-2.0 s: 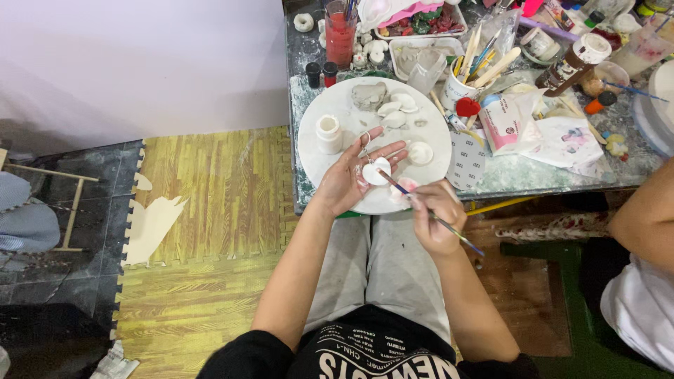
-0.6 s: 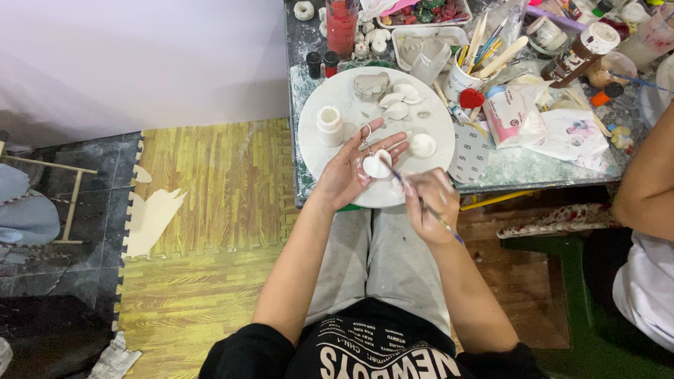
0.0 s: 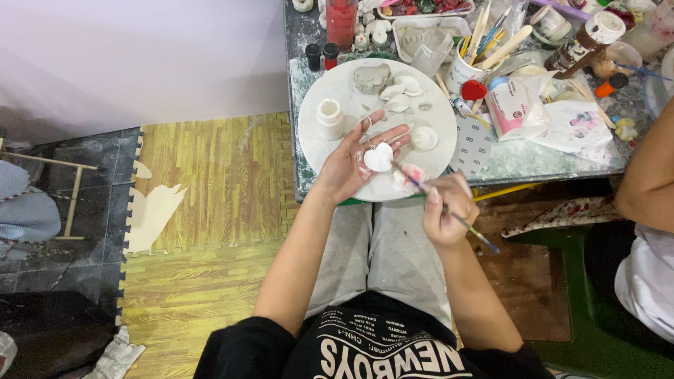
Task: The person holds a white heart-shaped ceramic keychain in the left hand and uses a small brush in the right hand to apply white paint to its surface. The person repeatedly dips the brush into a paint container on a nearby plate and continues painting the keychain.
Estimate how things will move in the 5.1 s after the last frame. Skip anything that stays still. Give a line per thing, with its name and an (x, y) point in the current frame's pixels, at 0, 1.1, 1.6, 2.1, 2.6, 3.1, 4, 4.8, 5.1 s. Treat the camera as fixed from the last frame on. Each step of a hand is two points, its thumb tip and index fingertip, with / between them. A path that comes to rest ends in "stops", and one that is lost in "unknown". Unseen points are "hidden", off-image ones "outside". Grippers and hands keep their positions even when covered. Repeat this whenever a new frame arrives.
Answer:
thin blue-handled paintbrush: (443, 205) (421, 197) (434, 198) (448, 201) (461, 194) (450, 207) (442, 210) (432, 216) (448, 200)
right hand: (427, 182)/(424, 194) (411, 183)/(417, 190) (416, 175)/(419, 186) (426, 178)/(429, 189) (443, 175)/(450, 185) (435, 184)/(435, 195) (428, 178)/(426, 193) (423, 189)/(423, 200) (435, 177)/(430, 185)

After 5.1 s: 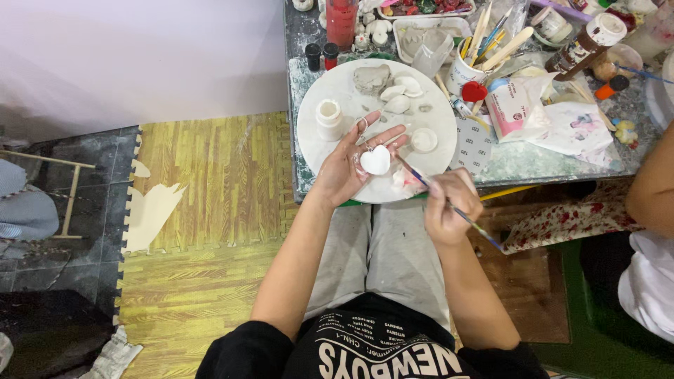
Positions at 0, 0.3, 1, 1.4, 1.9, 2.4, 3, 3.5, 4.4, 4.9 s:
thin blue-handled paintbrush: (448, 202) (435, 225) (471, 179) (474, 169) (443, 219) (436, 223) (453, 194) (465, 180) (459, 171) (447, 176)
right hand: (435, 179)/(430, 186) (423, 198)/(419, 209) (463, 161)/(452, 174) (459, 154)/(452, 166) (432, 192)/(428, 201) (422, 201)/(419, 210) (436, 182)/(446, 185) (444, 170)/(454, 175) (437, 166)/(447, 169) (431, 167)/(441, 170)

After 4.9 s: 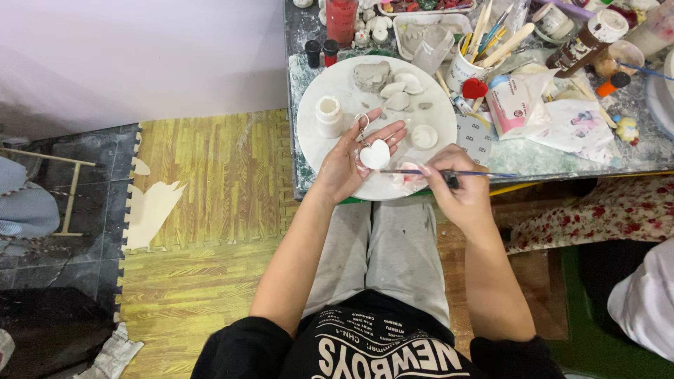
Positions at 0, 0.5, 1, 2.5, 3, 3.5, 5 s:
thin blue-handled paintbrush: (447, 173) (461, 165) (432, 203) (433, 182) (429, 183) (419, 199) (424, 184)
right hand: (431, 164)/(441, 167) (436, 156)/(445, 160) (416, 189)/(422, 192) (412, 169)/(421, 174) (411, 170)/(421, 178) (406, 179)/(411, 188) (415, 174)/(417, 181)

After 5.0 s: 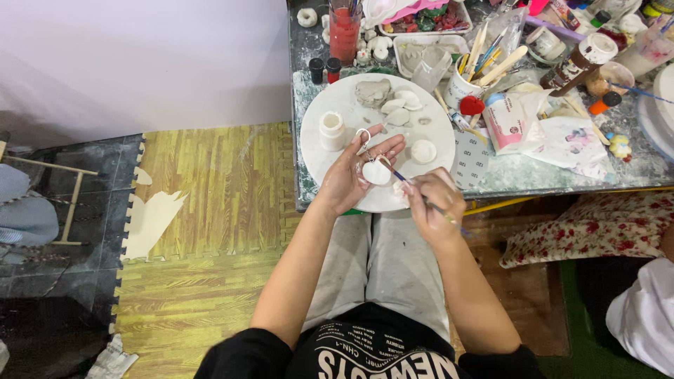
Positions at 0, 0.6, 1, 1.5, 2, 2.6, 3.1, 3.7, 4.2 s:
white heart-shaped keychain: (376, 171) (376, 171) (375, 171) (370, 174) (368, 174) (368, 175) (364, 176) stops
thin blue-handled paintbrush: (423, 197) (439, 217) (433, 228) (440, 230) (425, 218) (413, 234) (439, 227) (443, 182) (461, 189)
right hand: (414, 187)/(417, 194) (419, 190)/(420, 205) (414, 203)/(417, 218) (423, 211)/(423, 220) (415, 206)/(415, 213) (400, 208)/(403, 222) (427, 204)/(424, 213) (432, 167)/(432, 184) (456, 173)/(449, 187)

